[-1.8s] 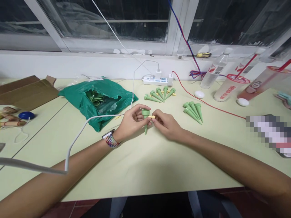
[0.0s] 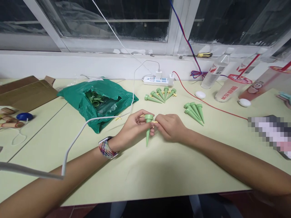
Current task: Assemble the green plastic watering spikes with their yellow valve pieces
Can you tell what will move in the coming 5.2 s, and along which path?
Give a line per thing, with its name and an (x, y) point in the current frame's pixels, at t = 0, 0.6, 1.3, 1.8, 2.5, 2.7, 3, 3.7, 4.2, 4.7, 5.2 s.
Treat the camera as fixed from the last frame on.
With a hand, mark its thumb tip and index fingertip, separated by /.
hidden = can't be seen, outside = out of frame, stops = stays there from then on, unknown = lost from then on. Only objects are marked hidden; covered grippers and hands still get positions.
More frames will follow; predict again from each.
green watering spike: (148, 125) (147, 119) (151, 125) (147, 119) (153, 119) (154, 119) (152, 120) (151, 119) (155, 116) (176, 99) (176, 97)
yellow valve piece: (155, 122) (153, 120) (156, 121) (154, 120) (158, 117) (158, 118) (156, 118) (156, 117) (161, 117) (180, 101) (180, 100)
left hand: (156, 124)/(153, 118) (152, 124)/(151, 114) (157, 124)/(154, 117) (153, 124)/(151, 113) (156, 121)/(153, 122) (156, 121)/(153, 123) (155, 122)/(153, 123) (156, 121)/(154, 126) (154, 118)/(155, 121) (153, 120)/(153, 118) (152, 120)/(153, 119)
right hand: (155, 123)/(160, 127) (153, 118)/(162, 125) (157, 122)/(159, 127) (152, 115)/(162, 123) (157, 114)/(162, 122) (158, 115)/(162, 122) (156, 115)/(162, 122) (156, 112)/(162, 122) (160, 109)/(158, 105) (182, 97)/(179, 94) (182, 95)/(179, 93)

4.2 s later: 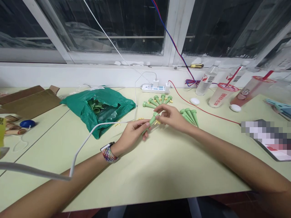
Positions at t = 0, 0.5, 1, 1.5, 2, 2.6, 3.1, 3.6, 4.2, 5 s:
green watering spike: (152, 121) (172, 106) stops
yellow valve piece: (157, 122) (176, 107) (176, 106) (174, 107) stops
green watering spike: (187, 121) (187, 121) (187, 121) (187, 121) (187, 121) (187, 121) (187, 121) (180, 120) (171, 127) (149, 144)
left hand: (152, 124)/(153, 126) (151, 125)/(151, 124) (150, 126)/(151, 124) (150, 126)/(151, 126) (150, 127)/(151, 127) (150, 127)/(151, 127) (150, 127)/(151, 127) (152, 128)/(153, 129) (153, 135)/(156, 134) (145, 118)/(150, 129)
right hand: (157, 115)/(156, 111) (178, 103)/(176, 101) (179, 102)/(176, 100) (177, 102)/(174, 100) (177, 103)/(174, 100) (176, 104)/(174, 101) (179, 102)/(178, 99) (177, 121)/(177, 120) unknown

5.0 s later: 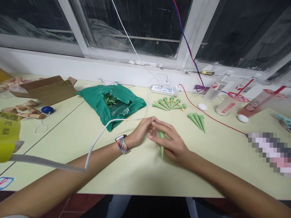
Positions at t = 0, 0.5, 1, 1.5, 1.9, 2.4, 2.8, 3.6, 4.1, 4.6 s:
green watering spike: (162, 140) (166, 131) (149, 107) (141, 101) (146, 108) (155, 118) (160, 123) stops
yellow valve piece: hidden hidden hidden hidden (148, 131) (162, 125) (161, 125) (162, 123) (162, 120) (161, 123)
left hand: (156, 116)/(159, 128) (165, 129)/(162, 134) (150, 107)/(149, 106) (143, 103)/(137, 93) (148, 110)/(144, 100) (156, 120)/(154, 110) (162, 126)/(155, 123) (160, 126)/(160, 118) stops
right hand: (161, 142)/(148, 138) (166, 134)/(157, 122) (164, 132)/(158, 119) (147, 133)/(140, 133) (151, 131)/(147, 133) (161, 125)/(161, 125) (163, 125)/(163, 125) (164, 123)/(163, 124) stops

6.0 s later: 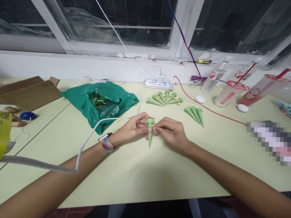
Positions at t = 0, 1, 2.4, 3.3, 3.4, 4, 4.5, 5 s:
green watering spike: (150, 130) (134, 109) (144, 119) (146, 120) (147, 121) (148, 125) (150, 127) (148, 125)
yellow valve piece: (154, 128) (137, 106) (140, 115) hidden hidden (143, 116) (145, 118) (143, 116)
yellow valve piece: hidden hidden (156, 119) (153, 120) (154, 120) (154, 123) (157, 126) (155, 122)
left hand: (154, 130)/(153, 124) (137, 107)/(136, 103) (151, 120)/(148, 111) (155, 122)/(151, 113) (156, 122)/(152, 113) (156, 125)/(154, 117) (158, 128)/(155, 119) (158, 125)/(153, 116)
right hand: (157, 128)/(154, 129) (153, 127)/(147, 120) (159, 120)/(156, 119) (157, 123)/(154, 121) (157, 123)/(154, 120) (160, 124)/(157, 130) (157, 120)/(161, 132) (156, 125)/(158, 123)

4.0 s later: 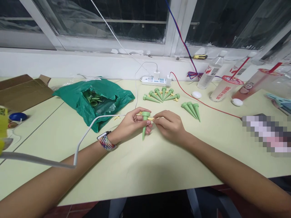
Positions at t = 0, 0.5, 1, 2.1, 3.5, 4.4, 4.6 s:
right hand: (157, 120)/(154, 126) (154, 117)/(158, 129) (154, 121)/(155, 119) (158, 115)/(156, 122) (155, 118)/(159, 130) (155, 123)/(159, 127) (156, 125)/(157, 128)

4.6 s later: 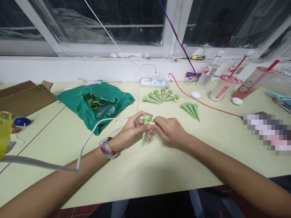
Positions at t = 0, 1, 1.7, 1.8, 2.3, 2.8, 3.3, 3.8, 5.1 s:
green watering spike: (146, 126) (147, 126) (147, 123) (147, 123) (150, 123) (151, 125) (150, 124) (148, 123) (173, 102)
yellow valve piece: (152, 123) (152, 123) (152, 124) (152, 124) (154, 121) (154, 122) (155, 121) (154, 124) (176, 106)
left hand: (153, 126)/(152, 118) (154, 126)/(153, 122) (155, 125)/(152, 117) (155, 125)/(152, 117) (153, 122)/(155, 112) (154, 124)/(157, 113) (152, 122)/(157, 113) (151, 120)/(154, 111) (150, 120)/(152, 117)
right hand: (154, 126)/(156, 129) (155, 126)/(156, 129) (152, 122)/(159, 128) (152, 121)/(159, 128) (156, 118)/(159, 127) (156, 120)/(159, 128) (156, 120)/(157, 128) (156, 122)/(149, 114) (179, 104)/(177, 101)

